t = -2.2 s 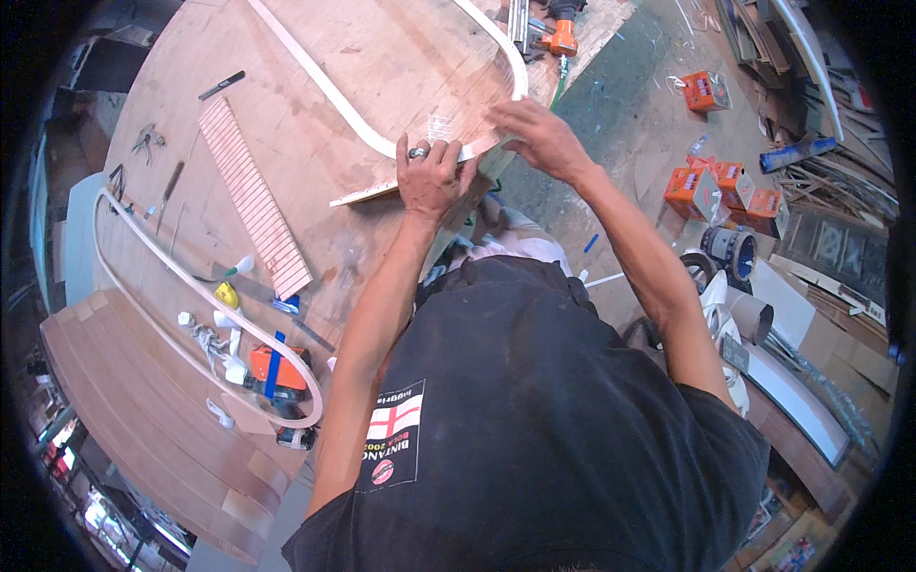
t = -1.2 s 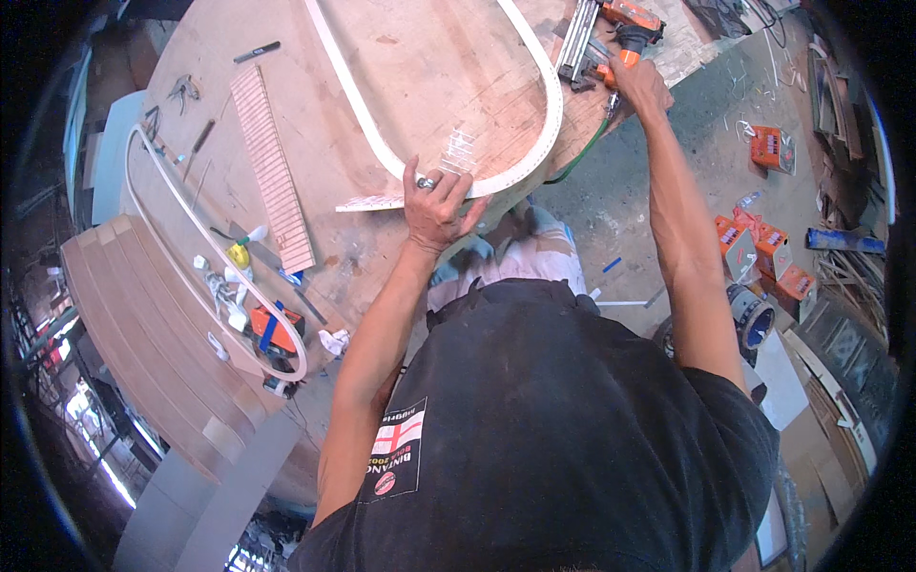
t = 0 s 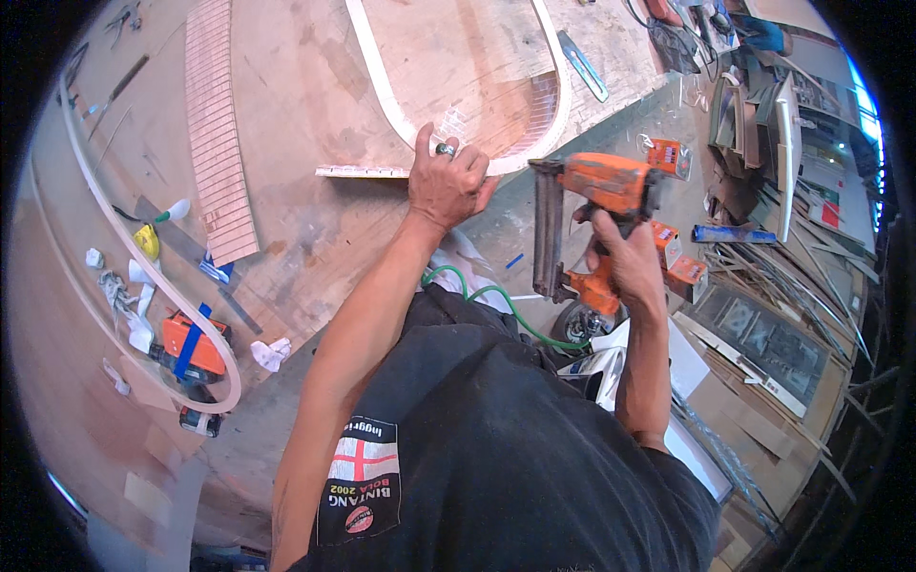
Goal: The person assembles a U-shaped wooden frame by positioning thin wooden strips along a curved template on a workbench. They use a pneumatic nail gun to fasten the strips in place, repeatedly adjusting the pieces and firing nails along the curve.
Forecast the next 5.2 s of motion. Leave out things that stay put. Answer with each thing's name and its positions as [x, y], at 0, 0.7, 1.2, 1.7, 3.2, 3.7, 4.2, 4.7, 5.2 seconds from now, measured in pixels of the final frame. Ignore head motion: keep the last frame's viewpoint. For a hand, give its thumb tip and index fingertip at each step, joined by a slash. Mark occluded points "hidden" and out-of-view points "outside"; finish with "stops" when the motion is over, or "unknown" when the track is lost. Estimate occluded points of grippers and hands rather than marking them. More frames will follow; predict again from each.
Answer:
orange pneumatic nail gun: [594, 207] [571, 200] [569, 200] [567, 202] [559, 205] [563, 209] [553, 207] [576, 217] [646, 156]
long oval wooden frame: [465, 79] [471, 85] [470, 88] [470, 90] [475, 94] [471, 88] [474, 88] [467, 73] [456, 32]
green coiled air hose: [504, 297] [485, 298] [484, 296] [482, 299] [476, 300] [478, 305] [471, 306] [475, 304] [541, 260]
right hand: [591, 213]/[588, 199] [562, 203]/[565, 192] [558, 203]/[563, 195] [556, 204]/[558, 194] [549, 205]/[550, 198] [553, 206]/[553, 199] [542, 205]/[544, 197] [566, 211]/[570, 196] [652, 137]/[644, 129]

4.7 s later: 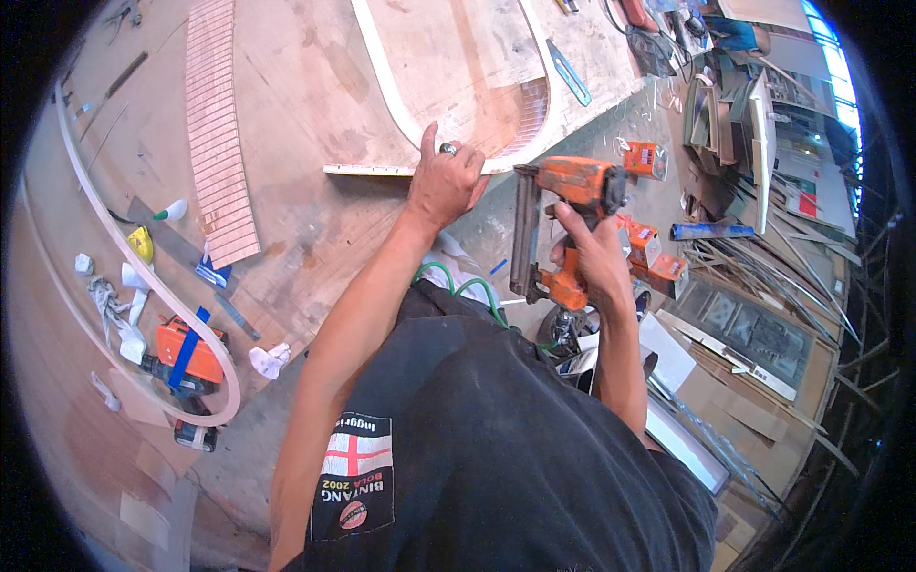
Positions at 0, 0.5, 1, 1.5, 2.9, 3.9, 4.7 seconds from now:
orange pneumatic nail gun: [572, 207] [642, 154] [603, 63] [570, 59] [602, 77] stops
long oval wooden frame: [461, 79] [451, 40] outside outside [460, 50] [459, 59] [461, 67]
bendable kerf-cut wooden strip: [404, 172] [392, 175] [366, 170] [357, 179] [407, 169] [406, 163] [399, 161]
green coiled air hose: [487, 290] [523, 252] [522, 177] [511, 153] [564, 145] stops
left hand: [482, 180]/[474, 165] [486, 174]/[463, 166] [441, 182]/[439, 163] [441, 190]/[428, 174] [373, 146]/[296, 137] [401, 141]/[336, 85] [439, 177]/[437, 154]
right hand: [562, 204]/[562, 192] [633, 135]/[625, 129] [590, 42]/[574, 43] [562, 50]/[560, 72] [463, 175]/[460, 151] [471, 183]/[466, 164] [487, 177]/[480, 158]

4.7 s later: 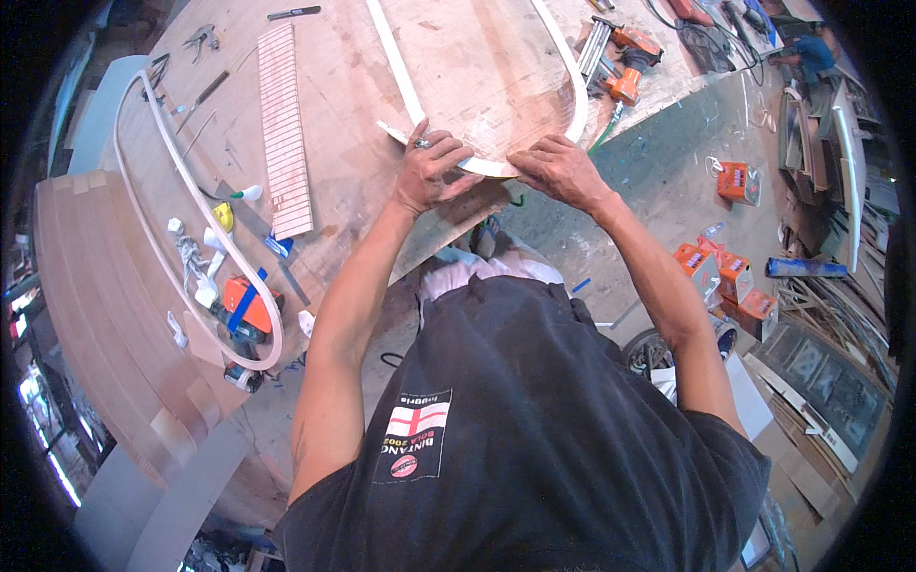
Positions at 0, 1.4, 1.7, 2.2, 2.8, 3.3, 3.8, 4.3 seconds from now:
left hand: [476, 177]/[472, 156] [469, 178]/[483, 156] [468, 180]/[485, 158] [476, 182]/[483, 157] [494, 185]/[481, 162] [449, 165]/[382, 117] [451, 168]/[396, 105] [461, 178]/[477, 143]
right hand: [523, 178]/[514, 160] [499, 187]/[503, 167] [503, 188]/[506, 170] [503, 188]/[495, 161] [509, 192]/[506, 168] stops

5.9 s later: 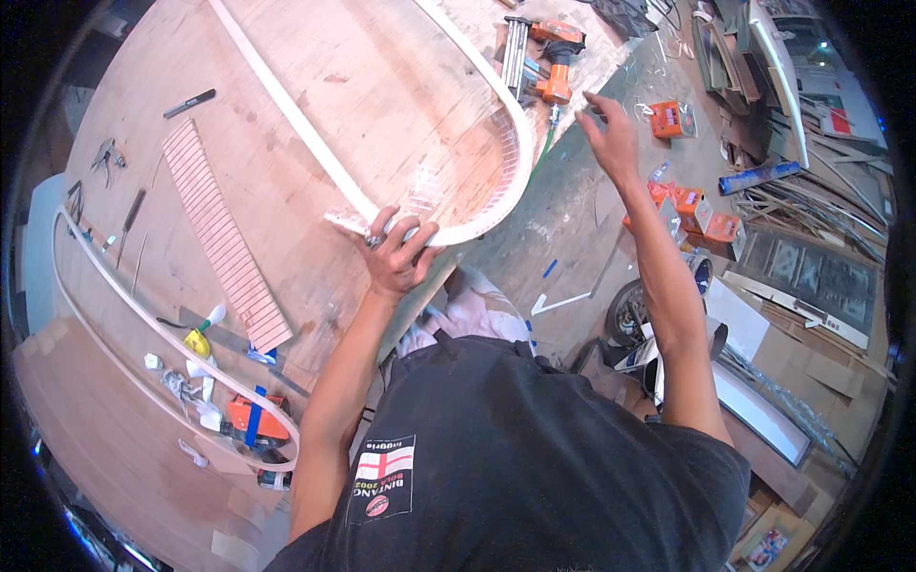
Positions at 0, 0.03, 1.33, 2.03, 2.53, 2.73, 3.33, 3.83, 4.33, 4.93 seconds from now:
orange pneumatic nail gun: [547, 54] [547, 54] [656, 250] [541, 260] [530, 255] [530, 255] [536, 256] [526, 257] [535, 256] [523, 261]
long oval wooden frame: [389, 103] [389, 103] [408, 125] [414, 132] [425, 141] [424, 143] [426, 141] [425, 144] [426, 143] [434, 145]
bendable kerf-cut wooden strip: [378, 237] [377, 237] [379, 221] [388, 217] stops
green coiled air hose: [542, 154] [542, 154] [491, 344] [463, 359] [455, 351] [453, 351] [454, 349] [448, 350] stops
left hand: [434, 251]/[432, 232] [434, 252]/[432, 233] [453, 229]/[438, 213] [461, 230]/[445, 215] [466, 235]/[450, 217] [467, 234]/[451, 218] [467, 235]/[450, 218] [467, 236]/[450, 217] [468, 238]/[451, 217] [460, 241]/[451, 220]
right hand: [575, 123]/[579, 104] [573, 107]/[582, 93] [647, 263]/[656, 246] [531, 269]/[555, 236] [521, 261]/[548, 230] [520, 259]/[548, 230] [524, 261]/[546, 238] [516, 262]/[540, 237] [523, 261]/[543, 237] [511, 271]/[537, 245]

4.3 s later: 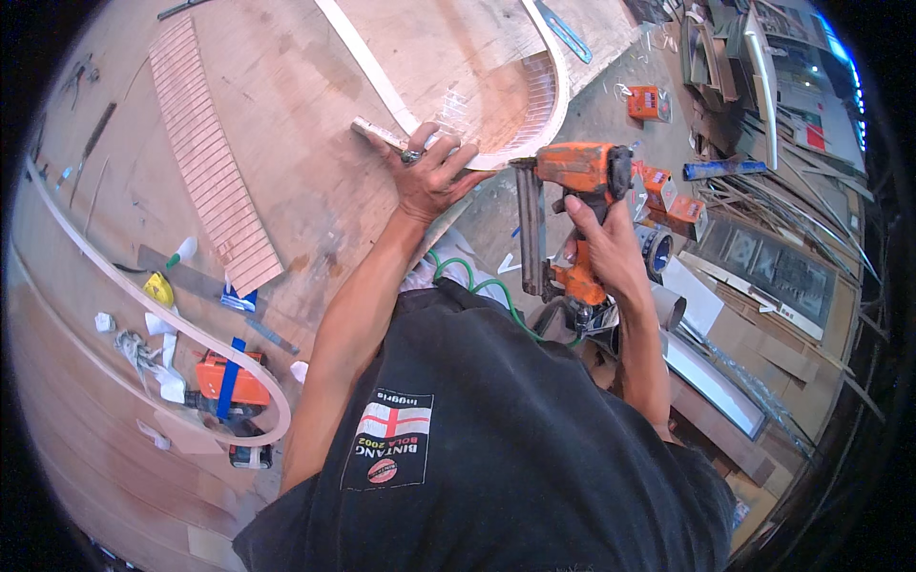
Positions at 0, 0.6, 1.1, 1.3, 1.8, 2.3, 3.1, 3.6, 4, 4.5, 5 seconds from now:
orange pneumatic nail gun: [575, 194] [564, 198] [561, 201] [561, 201] [556, 198] [565, 198] [589, 215] [591, 183] [595, 178] [581, 199] [559, 201]
long oval wooden frame: [458, 74] [465, 78] [468, 83] [467, 80] [463, 79] [462, 76] outside outside outside [467, 70] [469, 80]
green coiled air hose: [492, 283] [490, 285] [486, 284] [487, 283] [485, 284] [486, 282] [462, 278] [451, 276] [444, 276] [481, 289] [479, 286]
left hand: [488, 176]/[474, 153] [479, 180]/[474, 156] [481, 180]/[474, 156] [480, 180]/[473, 155] [480, 178]/[474, 156] [481, 177]/[473, 154] [465, 166]/[465, 155] [478, 170]/[484, 149] [491, 176]/[490, 159] [477, 173]/[480, 151] [480, 176]/[480, 154]
right hand: [568, 196]/[579, 179] [557, 205]/[572, 186] [552, 207]/[566, 186] [552, 207]/[565, 190] [547, 205]/[564, 185] [555, 204]/[570, 182] [582, 223]/[591, 200] [567, 184]/[568, 166] [558, 165]/[558, 149] [578, 201]/[587, 183] [553, 204]/[564, 193]

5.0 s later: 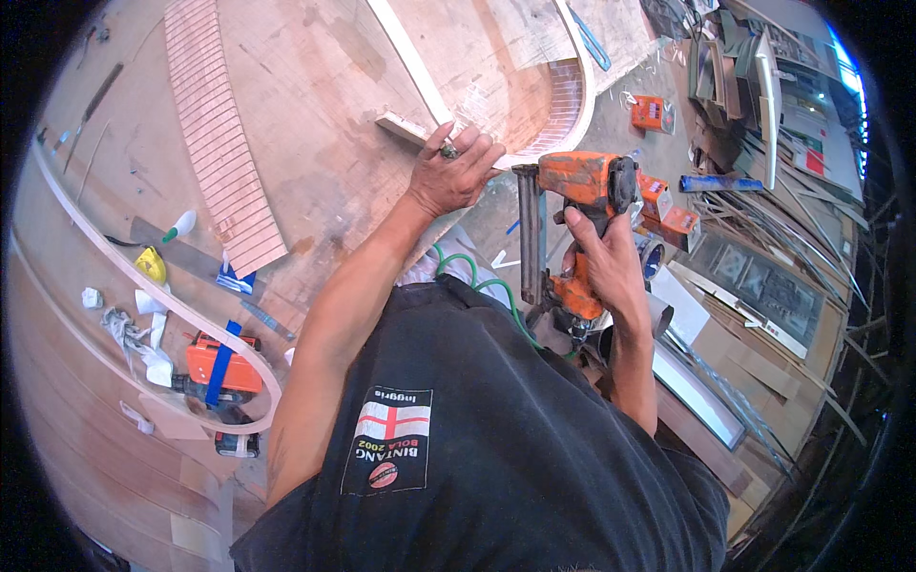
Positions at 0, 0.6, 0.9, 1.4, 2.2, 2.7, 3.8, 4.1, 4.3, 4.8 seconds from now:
orange pneumatic nail gun: [577, 203] [577, 201] [579, 202] [581, 203] [573, 202] [569, 199] [654, 202] [647, 109] [622, 53] [564, 16]
long oval wooden frame: [494, 74] [499, 83] [502, 90] [502, 90] [500, 89] [502, 89] [478, 36] [460, 9] [464, 9] [455, 25]
bendable kerf-cut wooden strip: [425, 140] [424, 139] [424, 137] [422, 138] [423, 138] [424, 137] [421, 135] [401, 140] [392, 138] [390, 146]
green coiled air hose: [491, 282] [491, 277] [490, 276] [491, 275] [490, 274] [488, 276] [512, 265] [543, 218] [559, 175] [529, 144]
left hand: [494, 171]/[497, 149] [493, 172]/[500, 148] [494, 173]/[501, 150] [493, 172]/[499, 150] [496, 172]/[500, 149] [495, 171]/[500, 149] [485, 166]/[489, 144] [467, 171]/[470, 146] [456, 173]/[456, 147] [456, 185]/[445, 161]
right hand: [572, 206]/[581, 196] [568, 209]/[579, 201] [568, 210]/[581, 198] [570, 211]/[583, 199] [563, 214]/[578, 201] [555, 213]/[576, 190] [662, 188]/[662, 180] [643, 103]/[652, 90] [619, 46]/[620, 38] [575, 6]/[564, 11]

